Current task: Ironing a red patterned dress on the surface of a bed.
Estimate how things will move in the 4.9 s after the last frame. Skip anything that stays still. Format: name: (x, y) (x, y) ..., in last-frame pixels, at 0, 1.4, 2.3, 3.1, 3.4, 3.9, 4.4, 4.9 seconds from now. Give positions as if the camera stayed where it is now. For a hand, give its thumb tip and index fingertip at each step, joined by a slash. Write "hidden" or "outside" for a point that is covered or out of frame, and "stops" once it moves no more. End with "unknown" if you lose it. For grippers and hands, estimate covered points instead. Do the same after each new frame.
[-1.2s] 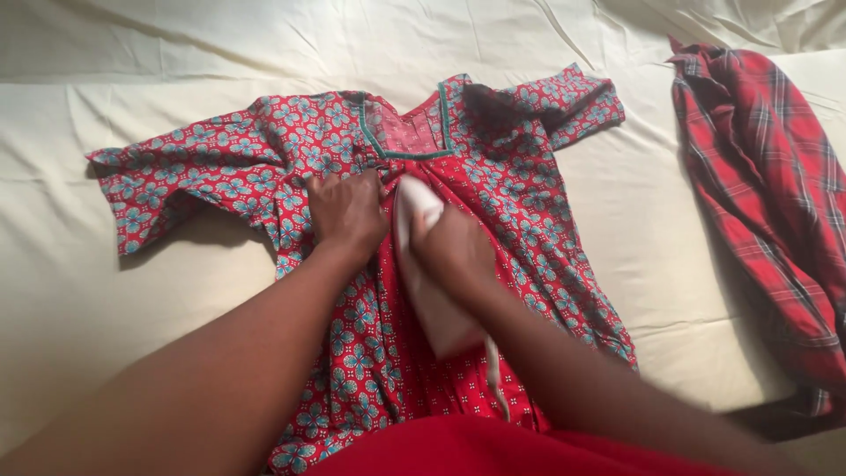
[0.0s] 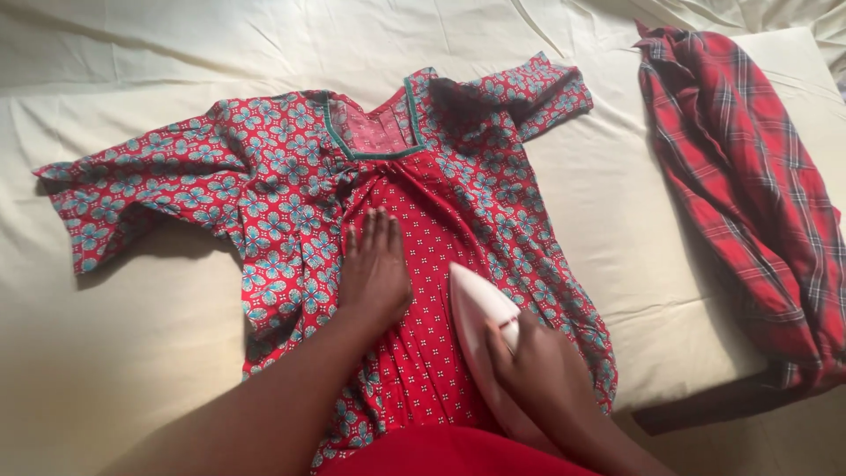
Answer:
white clothes iron: (502, 357) (520, 364) (627, 250) (597, 248) (576, 260) (488, 317) (417, 350) (410, 362)
red floral patterned dress: (403, 251) (403, 251) (403, 269) (402, 290) (411, 287) (409, 273) (422, 255) (424, 266)
left hand: (395, 264)/(393, 213) (455, 395)/(445, 332) (465, 347)/(461, 332) (535, 395)/(537, 376) (430, 427)/(421, 366) (353, 335)/(342, 317) (227, 188)/(225, 185) (220, 208)/(199, 206)
right hand: (490, 323)/(517, 329) (508, 326)/(528, 321) (646, 185)/(638, 217) (604, 185)/(617, 239) (578, 196)/(590, 249) (463, 246)/(486, 285) (398, 287)/(418, 316) (380, 328)/(412, 319)

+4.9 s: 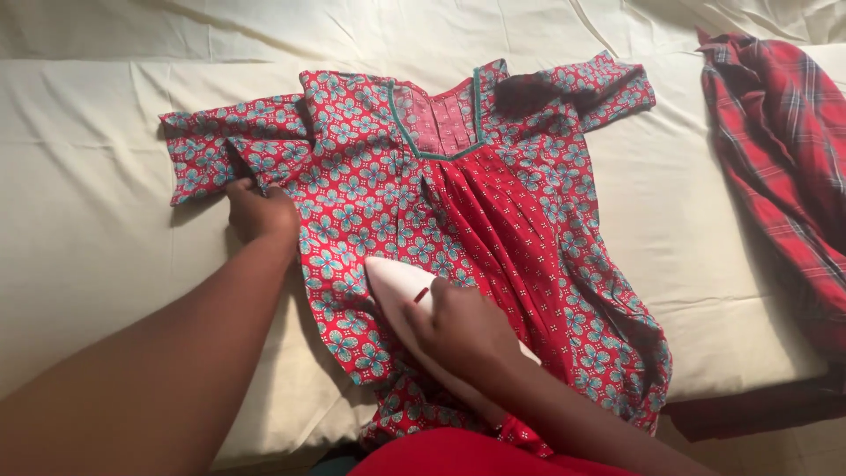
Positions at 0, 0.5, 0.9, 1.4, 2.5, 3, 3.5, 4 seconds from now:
white clothes iron: (443, 331) (460, 308) (497, 282) (454, 307) (458, 238) (453, 230) (440, 305) (417, 235)
red floral patterned dress: (456, 251) (464, 248) (477, 250) (483, 245) (463, 239) (472, 238) (464, 238) (474, 244)
left hand: (275, 184)/(256, 182) (339, 142)/(316, 113) (430, 167)/(424, 160) (451, 142)/(456, 127) (296, 149)/(295, 172) (328, 190)/(325, 209) (323, 238)/(308, 235) (297, 165)/(307, 156)
right hand: (417, 296)/(446, 293) (447, 267)/(474, 266) (487, 238)/(510, 247) (438, 275)/(466, 285) (439, 196)/(462, 206) (434, 186)/(454, 194) (412, 277)/(439, 271) (391, 205)/(417, 211)

